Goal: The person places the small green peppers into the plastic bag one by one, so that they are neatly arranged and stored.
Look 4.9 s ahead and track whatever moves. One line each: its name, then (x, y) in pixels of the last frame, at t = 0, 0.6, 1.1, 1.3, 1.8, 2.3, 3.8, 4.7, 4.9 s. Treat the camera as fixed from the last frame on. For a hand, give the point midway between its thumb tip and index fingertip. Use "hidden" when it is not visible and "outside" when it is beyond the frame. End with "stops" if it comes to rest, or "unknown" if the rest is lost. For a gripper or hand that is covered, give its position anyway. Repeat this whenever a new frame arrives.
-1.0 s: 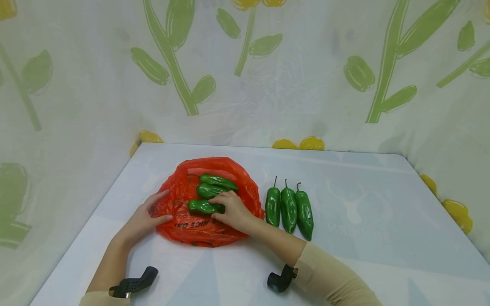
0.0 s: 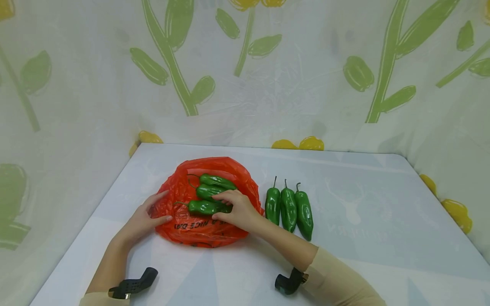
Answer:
right hand: (210, 208) (219, 206) (237, 197) (246, 192) (268, 185) (292, 181) (303, 198) (297, 208) (299, 208)

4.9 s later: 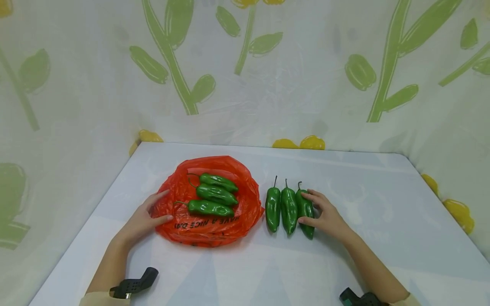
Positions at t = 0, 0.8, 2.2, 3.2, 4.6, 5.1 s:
small green pepper: (305, 212) (311, 206) (310, 196) (291, 189) (247, 196) (226, 203)
right hand: (299, 207) (307, 200) (305, 195) (285, 188) (242, 198) (222, 207)

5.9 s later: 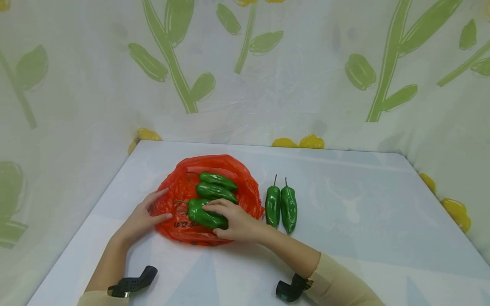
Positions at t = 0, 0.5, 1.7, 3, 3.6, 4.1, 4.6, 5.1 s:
right hand: (206, 221) (206, 225) (214, 214) (241, 206) (260, 201) (273, 198) (285, 198) (287, 199)

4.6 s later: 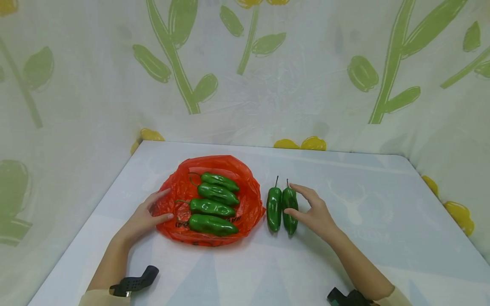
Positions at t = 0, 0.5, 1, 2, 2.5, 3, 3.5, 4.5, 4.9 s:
small green pepper: (290, 209) (290, 209) (291, 209) (297, 201) (294, 198) (286, 194) (275, 188) (255, 184) (242, 183)
right hand: (286, 200) (289, 200) (289, 201) (294, 198) (290, 194) (281, 189) (270, 186) (249, 183) (238, 183)

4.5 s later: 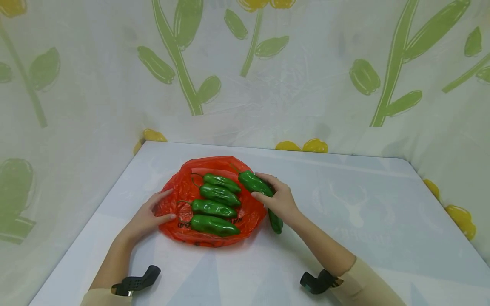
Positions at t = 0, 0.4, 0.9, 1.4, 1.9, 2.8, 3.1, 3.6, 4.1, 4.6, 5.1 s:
small green pepper: (257, 185) (244, 184) (230, 184) (222, 185) stops
right hand: (252, 184) (240, 184) (225, 183) (219, 183) (218, 184) (218, 187) (219, 188) (223, 191) (233, 195) (248, 193) (262, 193)

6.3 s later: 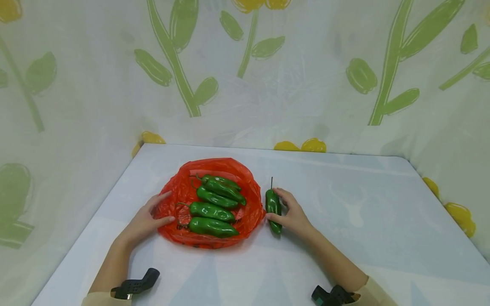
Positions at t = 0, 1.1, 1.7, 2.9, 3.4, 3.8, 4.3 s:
small green pepper: (273, 210) (279, 200) (280, 195) (264, 187) (251, 188) (239, 188) (223, 192)
right hand: (268, 202) (276, 198) (278, 194) (263, 185) (251, 186) (240, 187) (225, 193)

